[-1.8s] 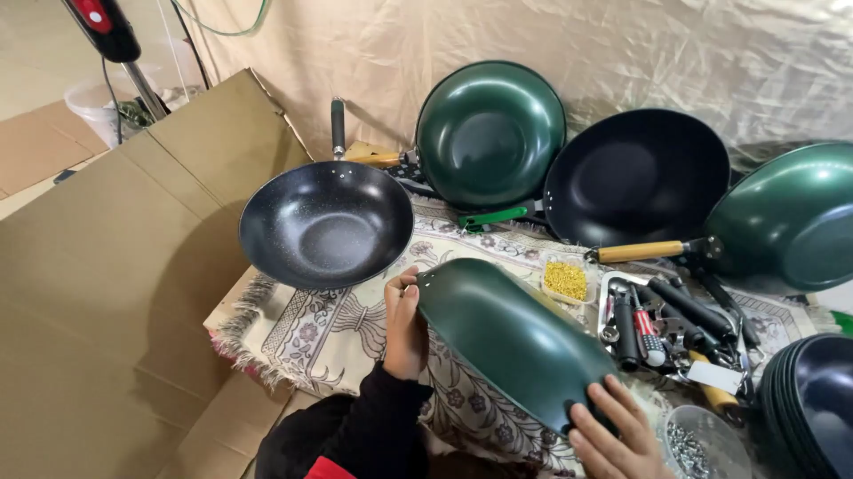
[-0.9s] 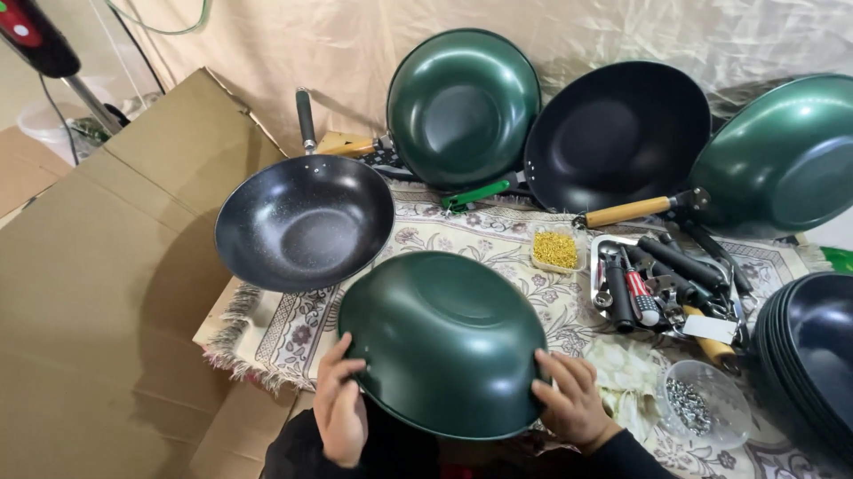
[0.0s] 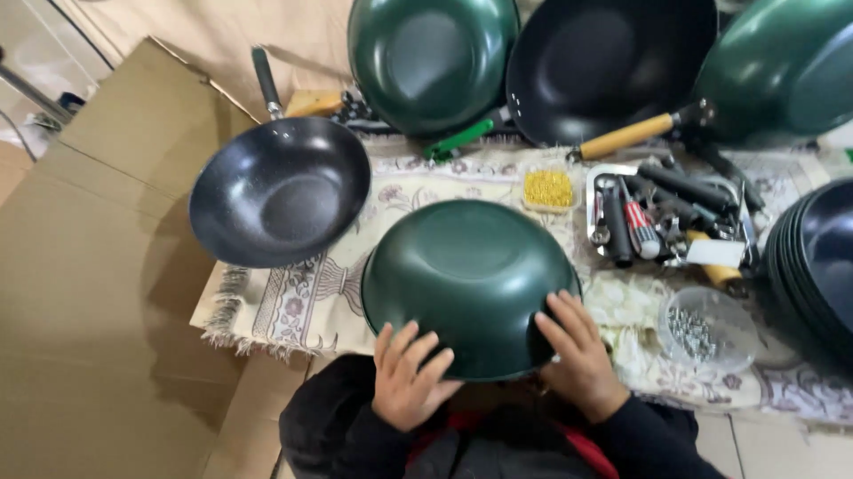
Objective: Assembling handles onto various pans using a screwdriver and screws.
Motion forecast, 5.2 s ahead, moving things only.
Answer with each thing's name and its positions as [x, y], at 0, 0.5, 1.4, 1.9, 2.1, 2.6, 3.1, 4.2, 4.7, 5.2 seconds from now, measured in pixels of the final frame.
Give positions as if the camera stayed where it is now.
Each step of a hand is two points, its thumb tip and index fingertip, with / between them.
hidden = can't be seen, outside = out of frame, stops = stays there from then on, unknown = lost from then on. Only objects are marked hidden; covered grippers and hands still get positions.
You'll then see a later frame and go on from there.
green wok without handle: [471, 289] [457, 277] [474, 283] [476, 279] [476, 278] [476, 283] [480, 277] [471, 264] [467, 262] [484, 284]
metal handle bracket: hidden hidden hidden hidden [671, 221] [643, 297] [559, 333] [526, 313] [517, 319] [534, 353]
left hand: [465, 377]/[449, 355] [464, 353]/[487, 345] [504, 368]/[519, 356] [516, 371]/[527, 353] [502, 369]/[524, 354] [488, 360]/[519, 350] [507, 354]/[519, 351] [483, 314]/[501, 298] [471, 316]/[489, 300] [476, 345]/[503, 328]
right hand: [555, 347]/[540, 318] [543, 341]/[535, 296] [618, 267]/[620, 256] [663, 248]/[663, 231] [677, 250]/[674, 234] [659, 333]/[667, 323] [582, 365]/[579, 357] [543, 353]/[536, 343] [518, 359]/[538, 325] [546, 351]/[537, 336]

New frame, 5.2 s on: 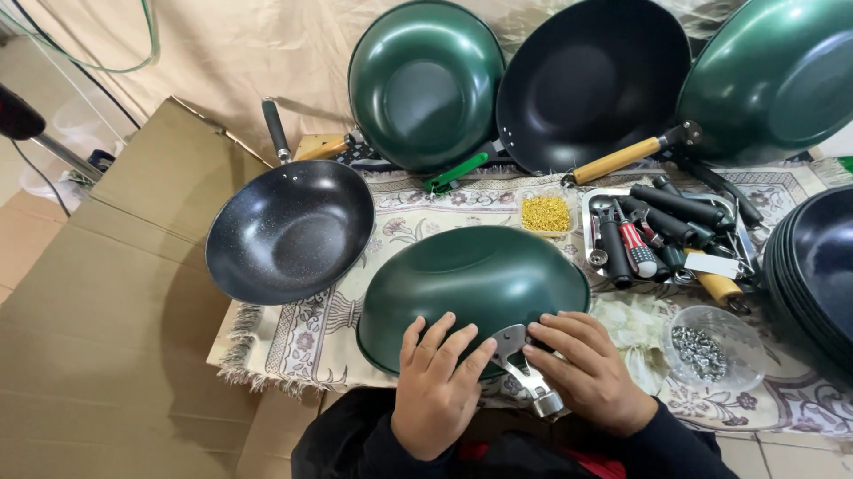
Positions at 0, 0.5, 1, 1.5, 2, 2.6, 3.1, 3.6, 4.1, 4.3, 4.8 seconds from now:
left hand: [467, 360]/[491, 342] [480, 357]/[500, 346] [504, 366]/[517, 352] [510, 367]/[519, 359] [498, 371]/[510, 356] [501, 359]/[512, 351] [503, 360]/[513, 354] [509, 360]/[518, 353] stops
right hand: [534, 363]/[524, 349] [538, 363]/[530, 349] [533, 370]/[522, 351] [539, 378]/[539, 355] [611, 258]/[607, 264] [647, 234]/[647, 235] [646, 241]/[647, 242] [625, 258]/[640, 245] [715, 303]/[704, 294] [707, 332]/[694, 325] [687, 330]/[667, 320]

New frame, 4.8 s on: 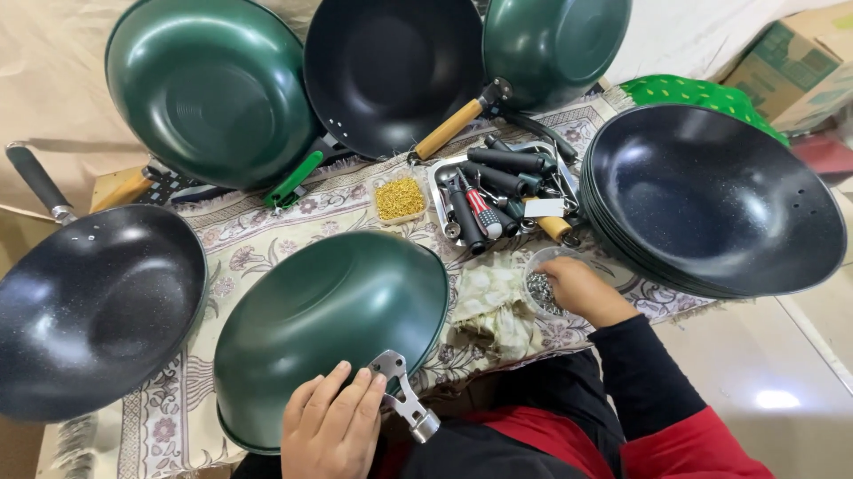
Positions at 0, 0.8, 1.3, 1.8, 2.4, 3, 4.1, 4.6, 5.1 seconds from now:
left hand: [378, 394]/[382, 379] [376, 395]/[383, 381] [371, 398]/[379, 388] [365, 405]/[374, 393] [363, 407]/[370, 392] [360, 408]/[368, 394] outside [389, 387]/[366, 357] [392, 390]/[366, 359]
right hand: [550, 274]/[534, 269] [550, 290]/[554, 289] [495, 328]/[494, 323] [386, 413]/[374, 395] [358, 446]/[339, 434] [415, 413]/[393, 413] [414, 351]/[403, 368] [409, 363]/[392, 372] [409, 368]/[399, 381]

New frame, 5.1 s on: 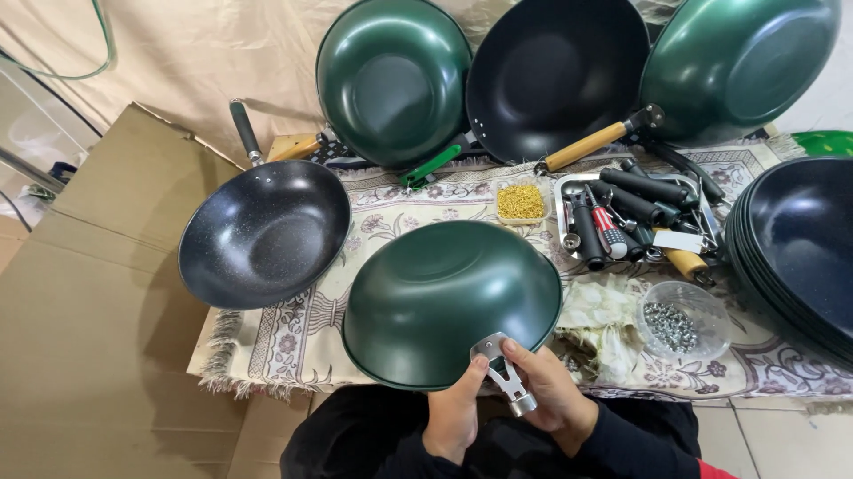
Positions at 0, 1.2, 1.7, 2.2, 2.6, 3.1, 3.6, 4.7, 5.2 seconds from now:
metal handle bracket: [503, 371] [513, 376] [516, 382] [520, 386] [506, 378] [505, 383] [504, 385] [499, 390] [520, 382]
left hand: [483, 358]/[464, 325] [489, 367]/[483, 338] [497, 364]/[493, 336] [504, 368]/[501, 348] [482, 367]/[480, 345] [481, 369]/[475, 344] [482, 372]/[466, 342] [477, 376]/[461, 346] [496, 368]/[483, 337]
right hand: [504, 343]/[490, 353] [545, 347]/[552, 330] [504, 353]/[504, 345] [502, 349]/[513, 355] [588, 320]/[580, 319] [689, 324]/[661, 312] [695, 330]/[662, 316] [664, 317]/[662, 323] [634, 319]/[631, 310]

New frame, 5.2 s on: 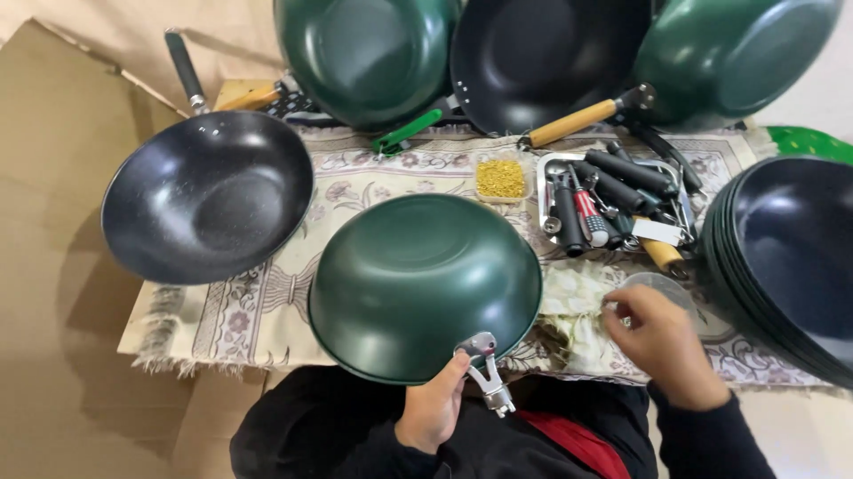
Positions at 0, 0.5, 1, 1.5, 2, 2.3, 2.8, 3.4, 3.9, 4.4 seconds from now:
small silver nut: [609, 307] [471, 345] [466, 348] [470, 345] [464, 348] [467, 348] [466, 351] hidden hidden hidden
left hand: [463, 356]/[451, 323] [465, 356]/[464, 331] [467, 356]/[466, 332] [466, 357]/[462, 332] stops
right hand: [606, 313]/[604, 303] [479, 355]/[475, 341] [474, 357]/[473, 346] [470, 357]/[476, 339] [472, 357]/[467, 346] [464, 368]/[471, 342] [472, 358]/[469, 341] [475, 355]/[464, 348] [472, 354]/[466, 350] [463, 357]/[466, 350]

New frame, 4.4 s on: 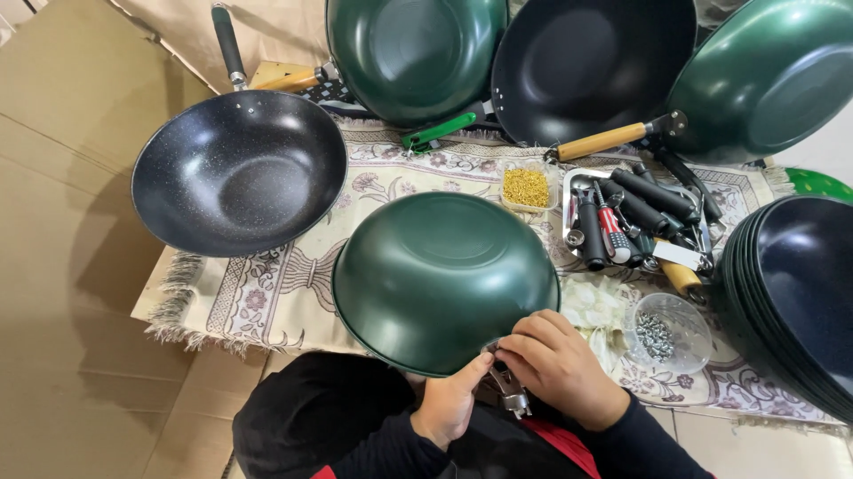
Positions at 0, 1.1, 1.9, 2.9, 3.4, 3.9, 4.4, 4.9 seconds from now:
green wok without handle: [445, 283] [445, 282] [463, 276] [518, 300] [516, 294] [509, 290] [508, 292] [503, 297]
metal handle bracket: [507, 379] [505, 377] [513, 359] [569, 366] [568, 362] [562, 359] [569, 367] [563, 367]
left hand: [488, 355]/[484, 327] [485, 353]/[481, 323] [485, 350]/[481, 319] [538, 378]/[542, 355] [537, 367]/[540, 356] [532, 361]/[535, 353] [532, 369]/[537, 360] [524, 370]/[531, 361]
right hand: [498, 349]/[502, 342] [498, 347]/[502, 340] [526, 355]/[512, 333] [624, 341]/[636, 316] [665, 341]/[656, 346] [660, 335]/[643, 339] [665, 345]/[679, 345] [547, 377]/[555, 372]

